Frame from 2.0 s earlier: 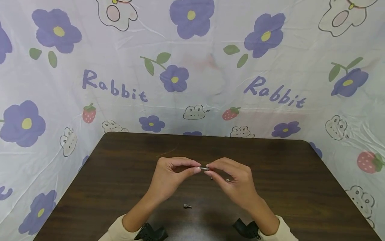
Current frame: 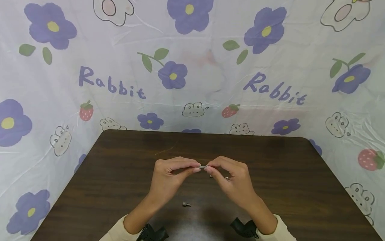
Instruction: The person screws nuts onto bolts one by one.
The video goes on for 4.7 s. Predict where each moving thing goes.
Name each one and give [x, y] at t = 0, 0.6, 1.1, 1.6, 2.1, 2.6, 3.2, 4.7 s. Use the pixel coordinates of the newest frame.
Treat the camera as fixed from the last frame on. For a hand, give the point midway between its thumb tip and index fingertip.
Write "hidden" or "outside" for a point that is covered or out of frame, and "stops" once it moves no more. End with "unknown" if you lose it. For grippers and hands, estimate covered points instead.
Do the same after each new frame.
silver bolt: [202, 167] [205, 169] [203, 169] [204, 170] [205, 171] [204, 169] [204, 169] [207, 174]
silver hex nut: [206, 167] [210, 170] [209, 169] [208, 171] [210, 171] [209, 169] [208, 169] [212, 175]
left hand: [202, 164] [204, 166] [203, 164] [204, 166] [205, 167] [204, 164] [203, 165] [207, 170]
right hand: [207, 165] [214, 164] [207, 165] [208, 169] [210, 164] [208, 165] [209, 166] [215, 171]

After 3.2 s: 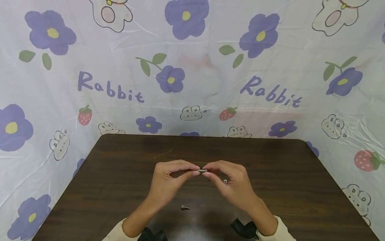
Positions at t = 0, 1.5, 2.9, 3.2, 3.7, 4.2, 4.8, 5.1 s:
right hand: [206, 167] [213, 173] [206, 171] [208, 173] [204, 168] [204, 169] [206, 170] [207, 173]

